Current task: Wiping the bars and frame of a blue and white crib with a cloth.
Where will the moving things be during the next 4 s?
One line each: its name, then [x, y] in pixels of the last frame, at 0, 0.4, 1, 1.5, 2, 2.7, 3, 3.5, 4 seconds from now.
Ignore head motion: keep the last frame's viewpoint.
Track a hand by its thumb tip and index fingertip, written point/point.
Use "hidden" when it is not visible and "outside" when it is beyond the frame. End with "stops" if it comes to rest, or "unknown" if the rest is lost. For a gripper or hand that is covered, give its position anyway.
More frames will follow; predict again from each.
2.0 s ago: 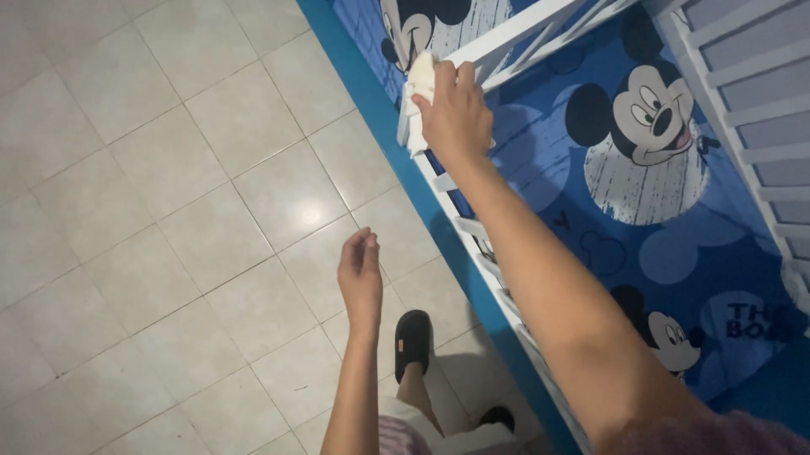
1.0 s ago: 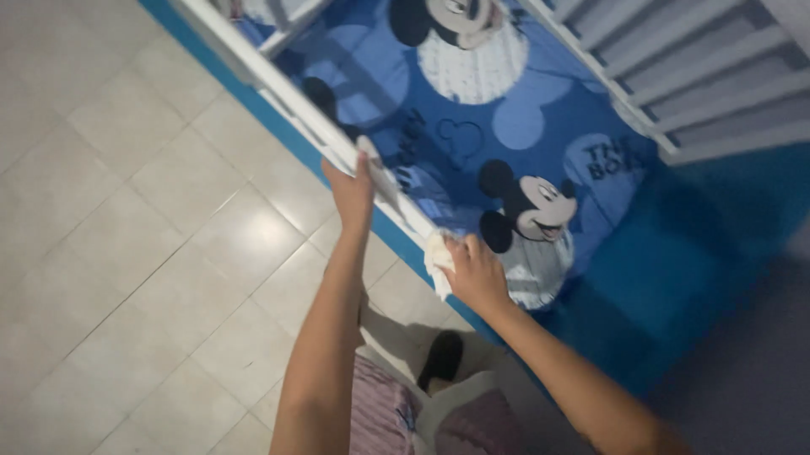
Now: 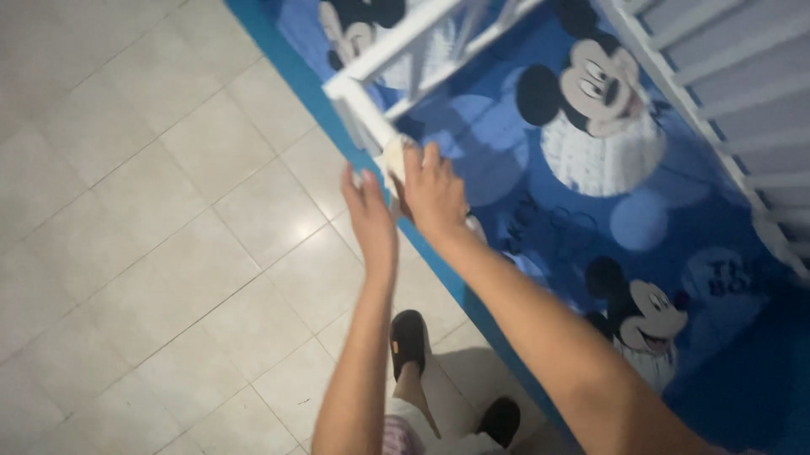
white cleaning cloth: [394, 164] [352, 104] [506, 334] [572, 436] [541, 372] [379, 103] [373, 60] [410, 138] [481, 261]
left hand: [367, 175]/[351, 164] [327, 231]/[319, 218] [482, 284]/[461, 262] [516, 315]/[498, 276] [530, 358]/[513, 311] [368, 187]/[371, 164] [353, 186]/[363, 173] [368, 213]/[381, 197] [445, 167]/[409, 139]
right hand: [401, 181]/[412, 149] [346, 116]/[364, 85] [502, 339]/[523, 318] [566, 444]/[592, 417] [533, 382]/[562, 357] [374, 115]/[400, 86] [365, 66]/[388, 35] [401, 147]/[424, 118] [472, 271]/[497, 243]

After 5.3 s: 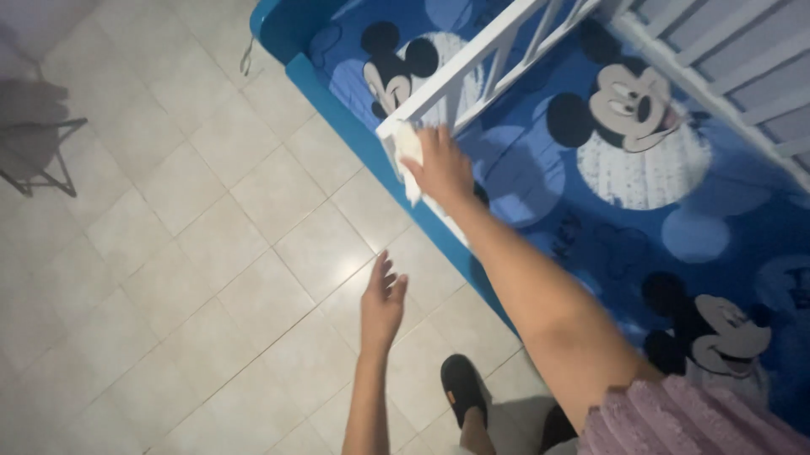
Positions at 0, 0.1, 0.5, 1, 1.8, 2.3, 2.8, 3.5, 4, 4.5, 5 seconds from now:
white cleaning cloth: [409, 152] [437, 187] [532, 326] [497, 294] [422, 143] [494, 247] [527, 305] [421, 132] [459, 191] [587, 361] outside
left hand: [405, 276]/[385, 251] [398, 286]/[379, 261] [490, 284]/[474, 263] [471, 270]/[467, 264] [430, 168]/[407, 154] [468, 211]/[450, 195] [477, 212]/[443, 182] [455, 191]/[419, 161] [407, 275]/[397, 259] [492, 396]/[483, 366] outside
right hand: [405, 165]/[422, 138] [431, 193]/[450, 167] [525, 338]/[547, 314] [495, 304]/[510, 276] [422, 155]/[432, 128] [496, 255]/[508, 225] [519, 316]/[542, 290] [418, 153]/[433, 123] [453, 195]/[473, 170] [608, 343]/[580, 322] outside

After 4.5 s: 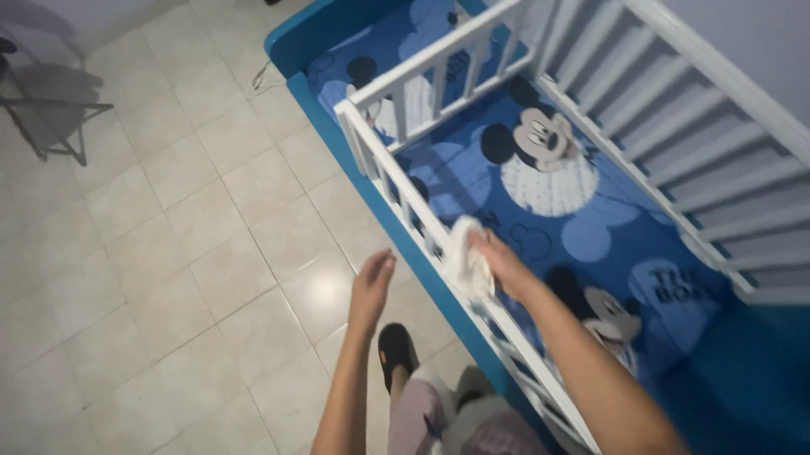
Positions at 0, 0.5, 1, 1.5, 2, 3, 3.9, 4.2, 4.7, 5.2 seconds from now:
white cleaning cloth: [464, 257] [529, 287] [434, 373] [316, 405] [293, 428] [322, 234] [374, 43] [411, 38] [457, 10] outside
left hand: [392, 265]/[391, 256] [504, 303]/[494, 281] [357, 382]/[376, 362] [239, 394]/[255, 380] [270, 407]/[297, 356] [306, 216]/[312, 207] [376, 58]/[372, 28] [411, 46]/[409, 24] [460, 9]/outside outside
right hand: [472, 235]/[464, 235] [527, 287]/[510, 259] [500, 343]/[510, 300] [384, 389]/[386, 372] outside/[258, 399] [432, 219]/[435, 225] [463, 76]/[465, 86] [445, 29]/[442, 43] outside [500, 33]/[491, 43]

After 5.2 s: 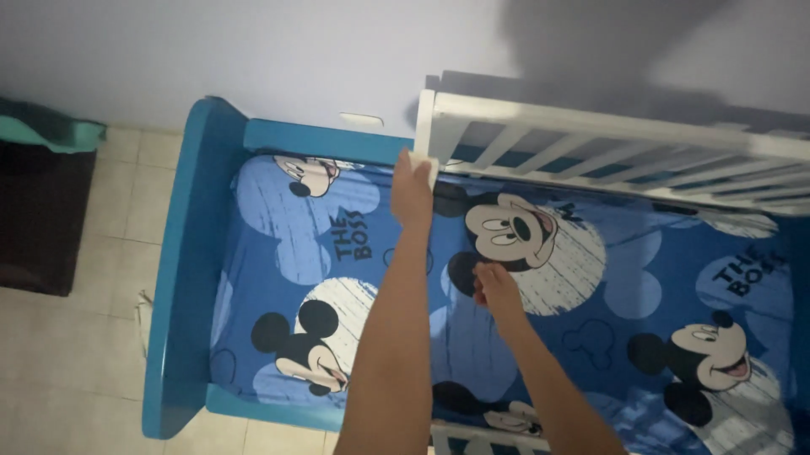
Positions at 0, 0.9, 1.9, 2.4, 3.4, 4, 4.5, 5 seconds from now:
white cleaning cloth: [424, 168] [417, 301] [433, 147] [414, 262] [429, 152] [395, 416] [426, 200] [429, 195]
left hand: [427, 163]/[406, 150] [423, 312]/[404, 289] [441, 146]/[425, 142] [416, 269]/[407, 250] [435, 152]/[422, 143] [394, 421]/[382, 396] [431, 203]/[415, 185] [431, 202]/[415, 186]
right hand: [481, 266]/[476, 275] [429, 242]/[433, 247] [454, 217]/[429, 233] [423, 234]/[413, 263] [426, 240]/[409, 247] [433, 235]/[412, 248] [429, 243]/[412, 238] [423, 247]/[416, 240]

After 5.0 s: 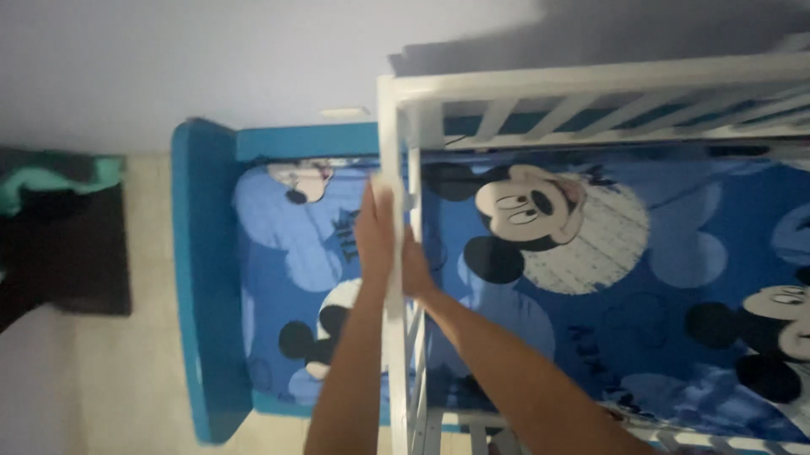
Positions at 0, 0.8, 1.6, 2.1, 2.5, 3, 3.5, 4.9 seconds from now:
white cleaning cloth: [385, 186] [386, 252] [375, 240] [383, 360] [369, 183] [376, 153] [373, 322] [380, 313]
left hand: [386, 194]/[370, 177] [383, 259]/[367, 238] [374, 249]/[369, 233] [384, 364]/[369, 346] [368, 189]/[353, 173] [375, 159]/[362, 144] [376, 332]/[360, 311] [378, 318]/[367, 299]
right hand: [401, 236]/[396, 227] [409, 230]/[381, 240] [399, 227]/[376, 247] [403, 225]/[379, 240] [373, 239]/[379, 220] [388, 232]/[384, 229] [398, 219]/[374, 236] [401, 218]/[379, 242]

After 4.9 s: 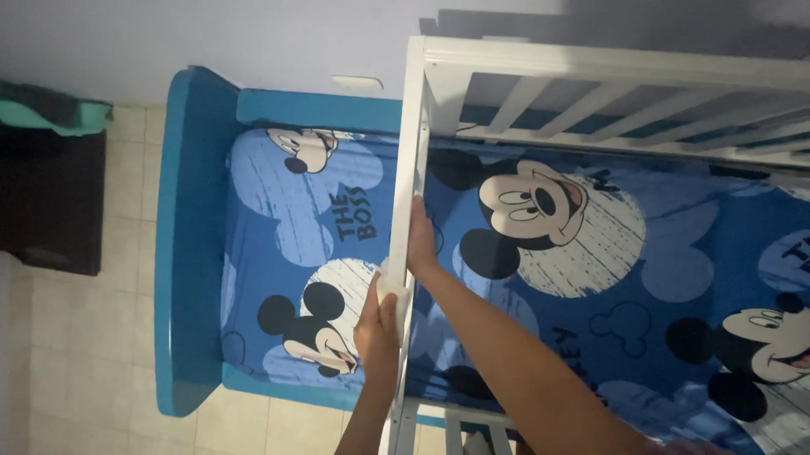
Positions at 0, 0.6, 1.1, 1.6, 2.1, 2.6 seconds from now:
white cleaning cloth: [391, 291] [405, 97] [397, 267] [391, 380] [412, 356] [394, 309]
left hand: [389, 295]/[378, 276] [407, 90]/[390, 80] [395, 277]/[384, 257] [374, 368]/[376, 359] [379, 373]/[403, 338] [402, 388]/[408, 382]
right hand: [419, 196]/[392, 218] [417, 200]/[396, 205] [423, 198]/[411, 212] [397, 299]/[405, 289] [392, 365]/[397, 309] [384, 351]/[384, 321]

